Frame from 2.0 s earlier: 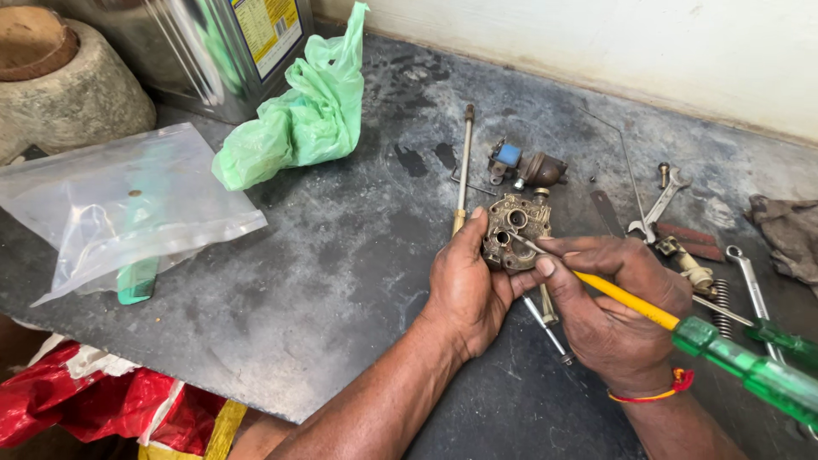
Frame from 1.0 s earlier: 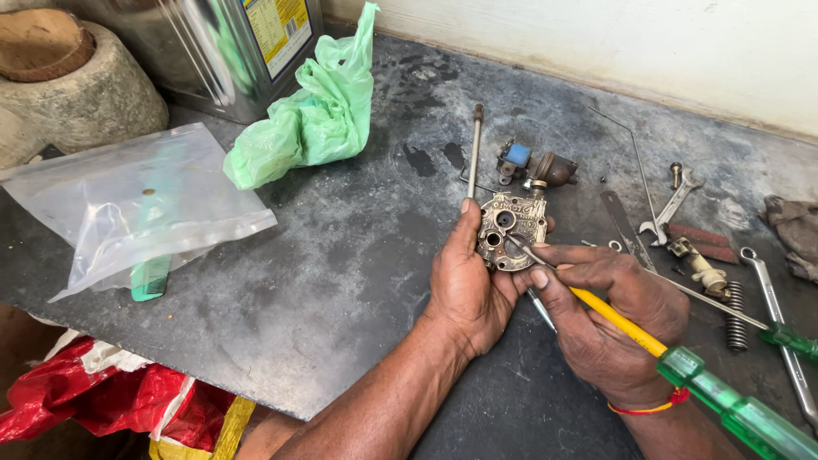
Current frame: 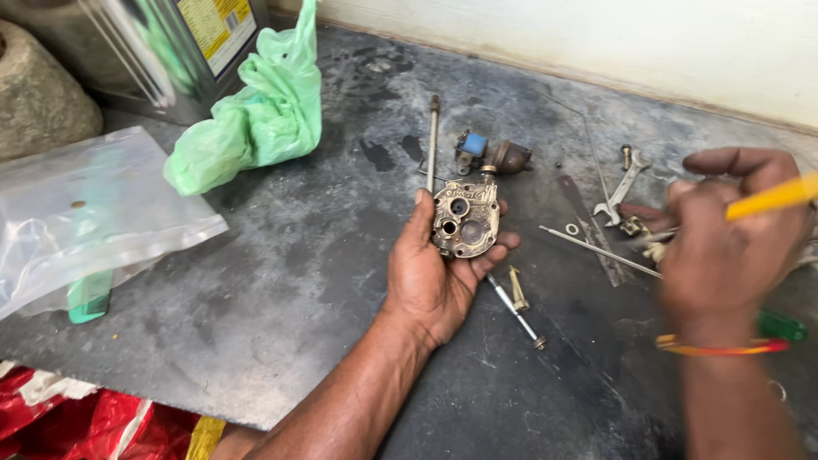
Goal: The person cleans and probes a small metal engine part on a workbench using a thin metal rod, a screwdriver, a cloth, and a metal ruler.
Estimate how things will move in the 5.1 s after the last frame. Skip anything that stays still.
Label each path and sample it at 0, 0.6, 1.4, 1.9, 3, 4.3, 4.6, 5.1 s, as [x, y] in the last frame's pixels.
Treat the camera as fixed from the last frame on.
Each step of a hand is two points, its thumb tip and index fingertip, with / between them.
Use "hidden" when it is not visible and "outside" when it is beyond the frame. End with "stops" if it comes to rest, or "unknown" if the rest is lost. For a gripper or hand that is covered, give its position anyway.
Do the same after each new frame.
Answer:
small metal engine part with round holes: [465, 218] [452, 209] [457, 208] [457, 208] [479, 218] [490, 220] stops
screwdriver with yellow sleeve and green handle: [760, 202] [714, 208] [706, 208] stops
flat dark metal blade (ruler): [589, 227] [589, 227] [589, 227] [589, 227] [695, 134] [589, 243] [587, 250] [581, 249]
long screwdriver with green handle: [639, 267] [639, 267] [639, 267] [652, 188] hidden [734, 301] stops
thin metal rod with white sleeve: [511, 307] [511, 307] [548, 252] hidden hidden [642, 217] stops
left hand: [418, 194]/[485, 191] [405, 185]/[469, 178] [409, 183]/[474, 178] [411, 184]/[474, 180] [439, 196]/[491, 197] [447, 198]/[492, 203] [448, 199]/[495, 205] [456, 199]/[496, 196]
right hand: [686, 193]/[700, 178] [705, 235]/[735, 223] [544, 264]/[538, 236] [655, 220]/[656, 205] [618, 202]/[637, 183] [510, 236]/[514, 222] [511, 237]/[516, 224] [514, 230]/[522, 216]

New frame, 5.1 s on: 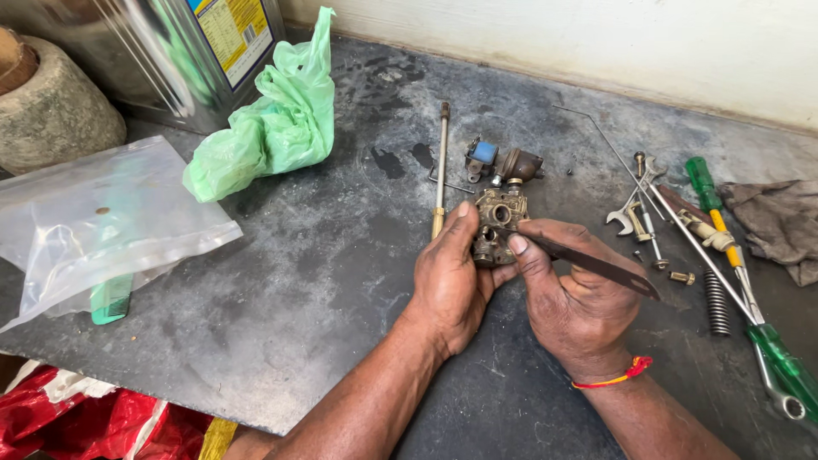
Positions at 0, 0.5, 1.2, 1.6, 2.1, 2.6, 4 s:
flat dark metal blade (ruler): [583, 259] [597, 259] [593, 250] [602, 252] [597, 244] [583, 237] [608, 240]
left hand: [461, 206]/[502, 203] [469, 206]/[501, 195] [473, 210]/[499, 197] [475, 207]/[510, 199] [481, 208]/[503, 193] [478, 208]/[500, 199] [475, 205]/[517, 198]
right hand: [520, 238]/[528, 224] [521, 232]/[530, 221] [521, 234]/[527, 223] [523, 236]/[527, 225] [530, 226]/[537, 218] [523, 225]/[526, 219] [511, 240]/[518, 231]

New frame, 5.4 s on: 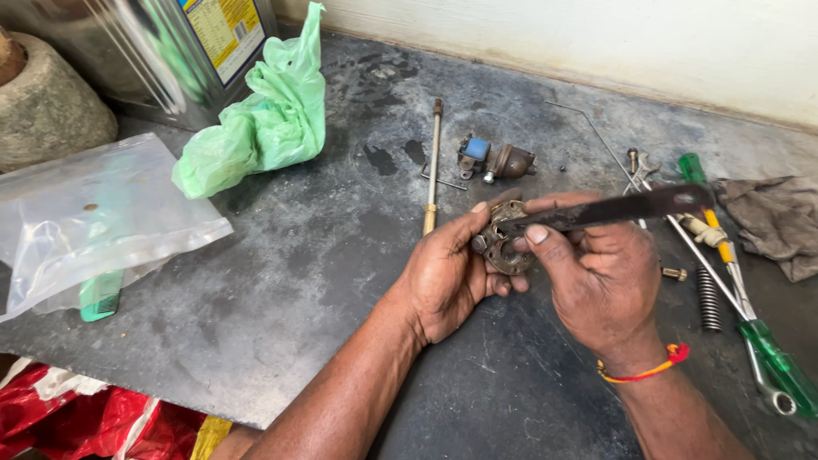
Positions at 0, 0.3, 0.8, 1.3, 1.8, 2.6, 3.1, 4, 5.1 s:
small metal engine part with round holes: [505, 238] [506, 236] [501, 231] [499, 230] [500, 229] [494, 226] [493, 226] [488, 221] [487, 222]
flat dark metal blade (ruler): [603, 212] [582, 232] [572, 236] [580, 224] [669, 206] [612, 248] [585, 252] [587, 252] [592, 247]
left hand: [478, 203]/[530, 207] [478, 206]/[515, 192] [477, 202]/[517, 191] [471, 208]/[506, 194] [459, 200]/[510, 214] [450, 201]/[503, 209] [456, 201]/[506, 218] [454, 201]/[490, 197] [463, 203]/[489, 187]
right hand: [534, 225]/[533, 209] [530, 227]/[528, 215] [520, 230]/[516, 220] [519, 229]/[516, 214] [573, 204]/[570, 198] [542, 229]/[548, 214] [529, 232]/[530, 215] [529, 230]/[528, 211] [546, 221]/[542, 209]

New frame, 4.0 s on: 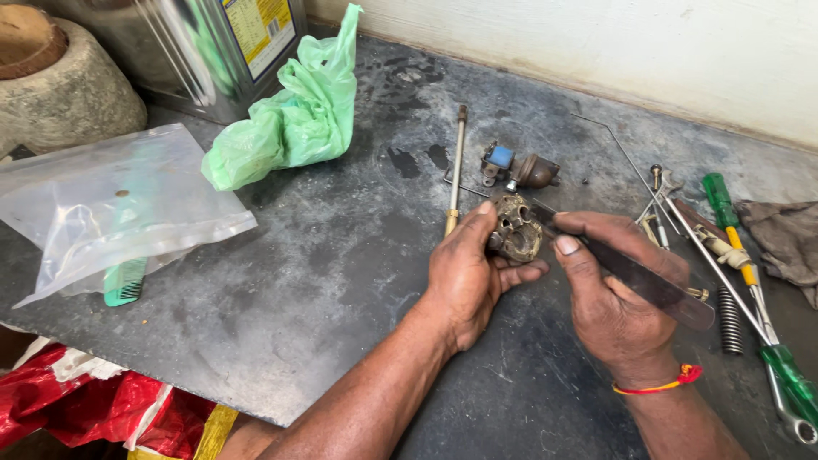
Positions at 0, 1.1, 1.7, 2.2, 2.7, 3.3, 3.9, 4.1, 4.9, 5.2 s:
flat dark metal blade (ruler): [620, 264] [623, 260] [596, 271] [597, 270] [601, 270] [605, 262] [591, 272] [616, 274] [594, 274] [588, 277]
left hand: [483, 207]/[518, 205] [492, 209]/[516, 195] [495, 212]/[514, 199] [494, 211]/[518, 199] [492, 213]/[514, 199] [480, 205]/[527, 218] [479, 209]/[516, 198] [472, 206]/[523, 211] [471, 209]/[516, 210] [465, 212]/[510, 212]
right hand: [562, 239]/[562, 221] [578, 232]/[574, 219] [554, 237]/[550, 221] [557, 235]/[553, 219] [556, 239]/[553, 221] [558, 244]/[553, 225] [550, 246]/[546, 228] [557, 247]/[554, 228] [545, 247]/[540, 231] [542, 249]/[537, 234]

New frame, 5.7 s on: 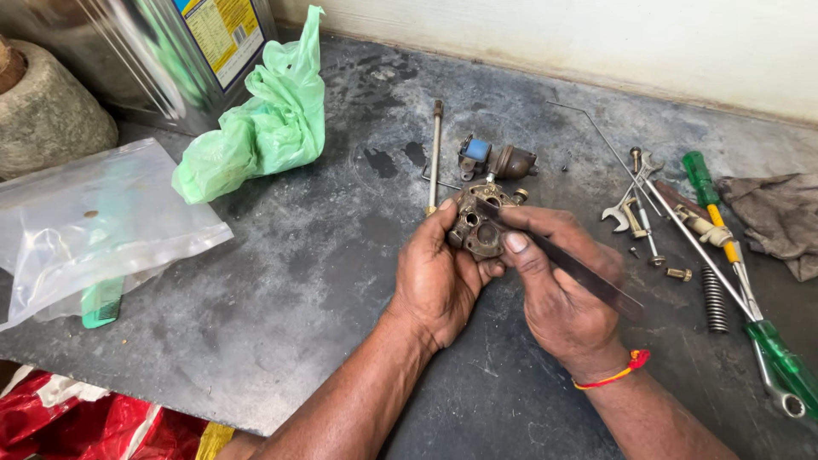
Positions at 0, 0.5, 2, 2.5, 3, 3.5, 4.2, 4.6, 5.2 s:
flat dark metal blade (ruler): [561, 258] [579, 254] [580, 258] [581, 250] [582, 246] [582, 246] [604, 253] [616, 256] [584, 259]
left hand: [444, 203]/[487, 195] [446, 201]/[490, 195] [457, 202]/[501, 199] [458, 203]/[495, 186] [456, 203]/[498, 194] [461, 206]/[486, 179] [457, 195]/[506, 212] [443, 194]/[501, 216] [447, 190]/[506, 222]
right hand: [514, 235]/[508, 213] [520, 233]/[524, 207] [524, 227]/[527, 206] [521, 231]/[525, 208] [527, 232]/[528, 212] [528, 232]/[526, 214] [539, 252]/[534, 228] [545, 240]/[552, 216] [522, 244]/[522, 222]

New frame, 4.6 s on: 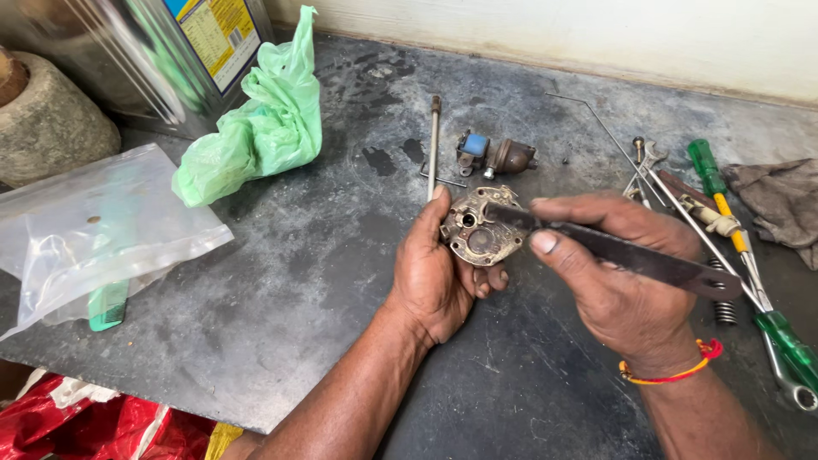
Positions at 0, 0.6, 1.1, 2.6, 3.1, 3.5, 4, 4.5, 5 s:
flat dark metal blade (ruler): [612, 249] [580, 253] [587, 254] [566, 254] [569, 263] [556, 258] [569, 267] [570, 263] [569, 246]
left hand: [439, 191]/[498, 212] [442, 187]/[504, 217] [445, 187]/[504, 221] [447, 199]/[492, 197] [443, 202]/[485, 187] [447, 198]/[488, 190] [447, 202]/[492, 193] stops
right hand: [540, 234]/[546, 209] [517, 239]/[516, 217] [523, 246]/[517, 220] [515, 234]/[514, 213] [517, 236]/[518, 217] [505, 240]/[503, 216] [512, 236]/[514, 215] [514, 235]/[516, 214] [515, 229]/[510, 208]

